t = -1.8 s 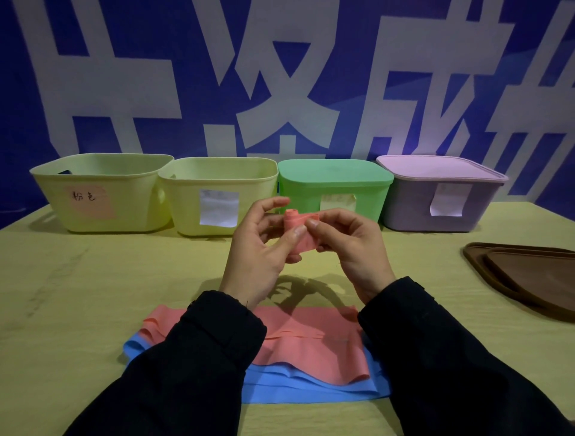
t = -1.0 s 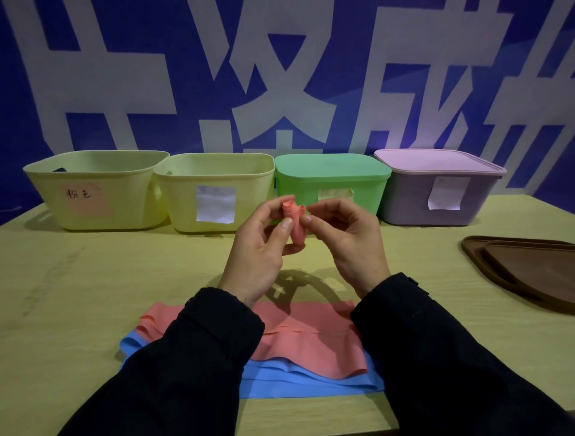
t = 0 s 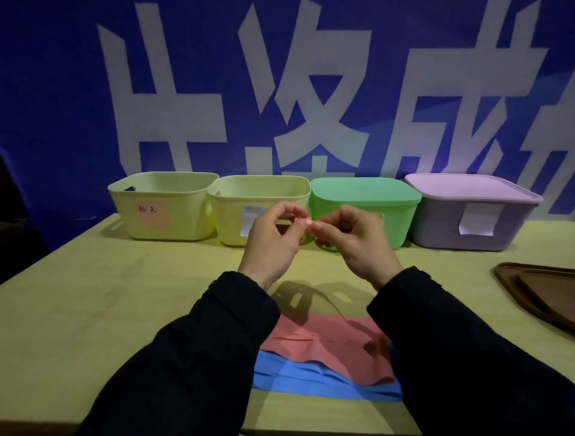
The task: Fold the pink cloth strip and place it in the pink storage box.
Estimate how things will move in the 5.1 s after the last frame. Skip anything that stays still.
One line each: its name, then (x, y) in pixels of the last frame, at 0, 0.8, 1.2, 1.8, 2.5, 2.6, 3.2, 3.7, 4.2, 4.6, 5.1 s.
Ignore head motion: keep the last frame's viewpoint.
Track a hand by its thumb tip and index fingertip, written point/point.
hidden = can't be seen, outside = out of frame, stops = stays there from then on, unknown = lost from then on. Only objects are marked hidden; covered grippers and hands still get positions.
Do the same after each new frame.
pink cloth strip: (306, 224) (178, 190) (178, 190) hidden hidden hidden hidden hidden hidden hidden hidden
pink cloth strip: (301, 326) (301, 326) (301, 326) (301, 326) (266, 298) (261, 293) (294, 255) (312, 278) (314, 279) (315, 279) (310, 283)
left hand: (304, 218)/(307, 216) (177, 189)/(168, 183) (158, 182)/(165, 178) (208, 245)/(208, 253) (216, 289)/(214, 287) (211, 289)/(205, 284) (307, 216)/(311, 212) (313, 236)/(327, 239) (306, 238)/(320, 244) (314, 243)/(316, 239) (308, 245)/(316, 238)
right hand: (311, 224)/(319, 231) (182, 190)/(191, 189) (176, 179)/(184, 181) (210, 240)/(217, 241) (261, 264)/(266, 267) (268, 263)/(273, 268) (311, 218)/(304, 217) (327, 245)/(329, 250) (323, 243)/(316, 236) (323, 245)/(322, 244) (324, 247)/(323, 241)

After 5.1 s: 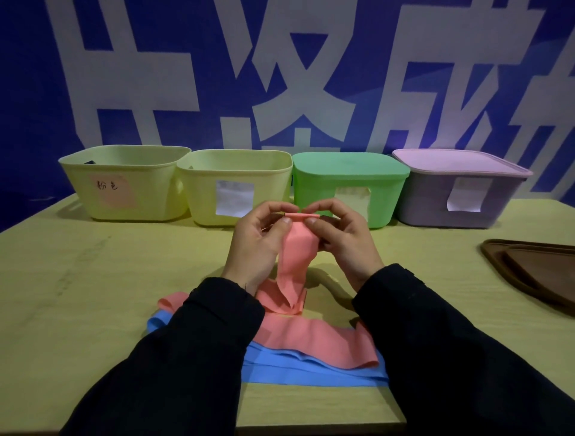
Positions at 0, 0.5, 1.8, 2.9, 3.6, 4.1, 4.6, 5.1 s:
pink cloth strip: (294, 265) (292, 264) (293, 262) (294, 256) (314, 253) (327, 234) (318, 235) (313, 231)
left hand: (288, 220)/(297, 212) (291, 221)/(294, 210) (295, 222)/(294, 211) (289, 206)/(294, 208) (307, 218)/(312, 215) (291, 214)/(296, 203) (304, 216)/(294, 206) (306, 218)/(296, 197)
right hand: (306, 222)/(305, 215) (305, 220)/(301, 210) (304, 223)/(300, 215) (295, 222)/(296, 211) (315, 212)/(315, 214) (306, 222)/(297, 208) (310, 221)/(310, 220) (311, 222)/(300, 211)

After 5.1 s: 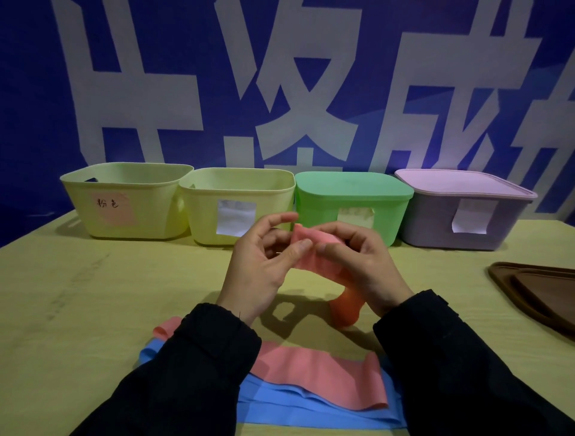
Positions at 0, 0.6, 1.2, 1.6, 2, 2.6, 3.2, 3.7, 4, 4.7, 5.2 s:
left hand: (310, 241)/(299, 219) (309, 240)/(306, 226) (297, 234)/(302, 216) (282, 228)/(288, 211) (293, 231)/(294, 217) (299, 234)/(289, 223) (301, 235)/(295, 223) (297, 235)/(299, 213) (292, 234)/(303, 216) (306, 240)/(307, 225) (300, 238)/(300, 224)
right hand: (315, 246)/(304, 235) (311, 244)/(304, 238) (313, 238)/(315, 243) (313, 242)/(319, 249) (318, 238)/(321, 242) (320, 242)/(324, 248) (316, 240)/(318, 246) (317, 240)/(319, 243) (316, 241)/(319, 246) (316, 240)/(317, 242) (320, 235)/(323, 239)

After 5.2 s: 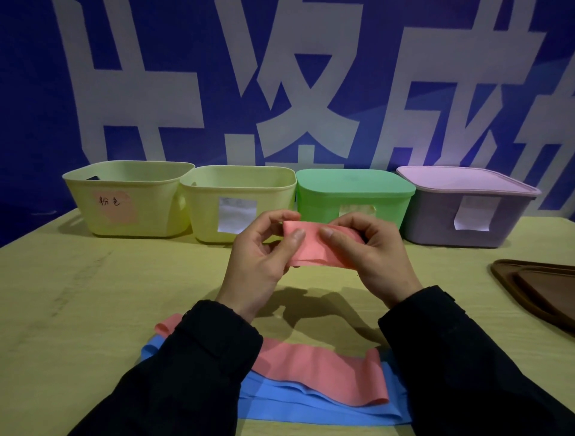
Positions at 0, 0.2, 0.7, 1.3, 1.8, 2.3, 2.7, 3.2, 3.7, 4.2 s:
left hand: (301, 235)/(300, 221) (304, 238)/(304, 219) (306, 239)/(306, 226) (301, 238)/(304, 218) (289, 226)/(287, 198) (302, 231)/(291, 214) (297, 230)/(299, 212) (299, 230)/(297, 214) (304, 234)/(297, 216) (304, 235)/(297, 215)
right hand: (320, 232)/(323, 236) (324, 233)/(326, 236) (328, 228)/(329, 232) (315, 242)/(319, 245) (314, 247)/(325, 240) (330, 233)/(327, 225) (324, 233)/(323, 232) (325, 230)/(320, 229) (326, 231)/(318, 228) (322, 233)/(315, 233)

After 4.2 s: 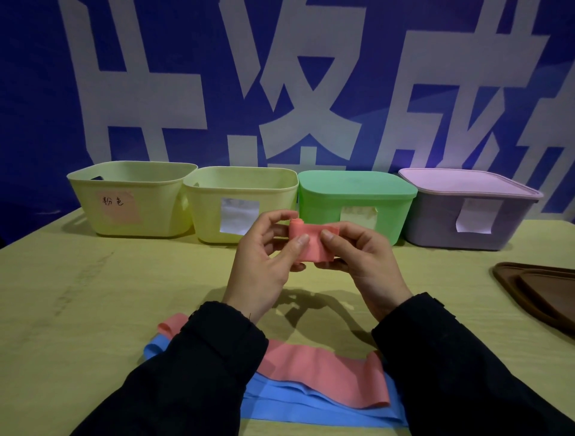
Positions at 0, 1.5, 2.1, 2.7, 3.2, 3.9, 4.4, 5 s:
pink cloth strip: (312, 243) (310, 242) (309, 248) (293, 217) (177, 206) hidden hidden hidden
pink cloth strip: (287, 362) (287, 362) (287, 362) (287, 362) (287, 362) (287, 362) (287, 362) (260, 250)
left hand: (306, 236)/(299, 216) (309, 237)/(304, 220) (305, 233)/(307, 225) (292, 219)/(289, 207) (171, 205)/(167, 200) (116, 187)/(118, 179) (192, 281)/(162, 305) (220, 167)/(229, 156)
right hand: (324, 235)/(316, 234) (318, 238)/(320, 234) (313, 241)/(322, 247) (306, 222)/(309, 221) (186, 207)/(190, 207) (145, 165)/(157, 170) (186, 230)/(200, 235) (262, 184)/(246, 198)

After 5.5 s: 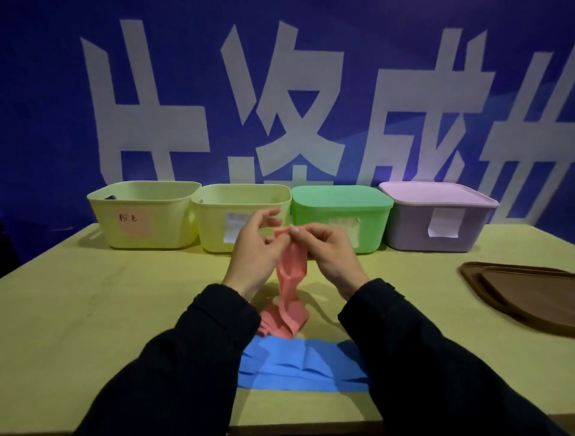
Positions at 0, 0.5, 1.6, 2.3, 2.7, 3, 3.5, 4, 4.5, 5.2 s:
pink cloth strip: (290, 280) (292, 290) (299, 288) (296, 289) (293, 289) (293, 290) (289, 293) (288, 292) (286, 288) (297, 287)
left hand: (288, 230)/(283, 209) (278, 232)/(287, 233) (299, 245)/(300, 241) (293, 244)/(298, 239) (285, 242)/(292, 236) (285, 244)/(292, 236) (290, 241)/(288, 240) (287, 244)/(292, 240) (290, 243)/(288, 231) (288, 246)/(288, 226)
right hand: (293, 229)/(285, 235) (298, 245)/(294, 242) (307, 237)/(302, 237) (304, 238)/(299, 238) (299, 244)/(296, 240) (300, 243)/(297, 236) (299, 245)/(295, 235) (302, 243)/(296, 238) (298, 245)/(299, 231) (302, 242)/(302, 236)

